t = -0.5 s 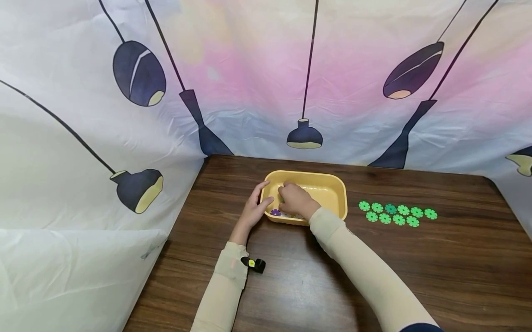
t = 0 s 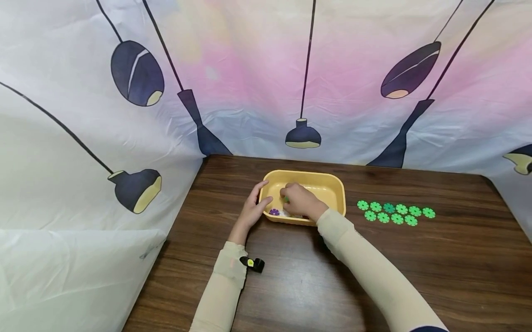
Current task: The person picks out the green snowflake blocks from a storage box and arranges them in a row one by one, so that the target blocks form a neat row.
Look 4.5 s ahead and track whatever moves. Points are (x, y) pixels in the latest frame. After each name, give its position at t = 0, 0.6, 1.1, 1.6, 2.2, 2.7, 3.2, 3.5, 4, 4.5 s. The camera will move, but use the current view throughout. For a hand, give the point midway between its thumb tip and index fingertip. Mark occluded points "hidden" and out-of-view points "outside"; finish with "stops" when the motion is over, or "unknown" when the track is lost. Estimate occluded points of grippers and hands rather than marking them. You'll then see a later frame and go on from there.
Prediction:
green snowflake block: (286, 198) (298, 197) (312, 196) (330, 195) (353, 196) (379, 202) (400, 209) (411, 213) (423, 220) hidden
right hand: (279, 204) (291, 202) (302, 199) (321, 197) (343, 198) (368, 203) (388, 210) (398, 214) (412, 222) unknown

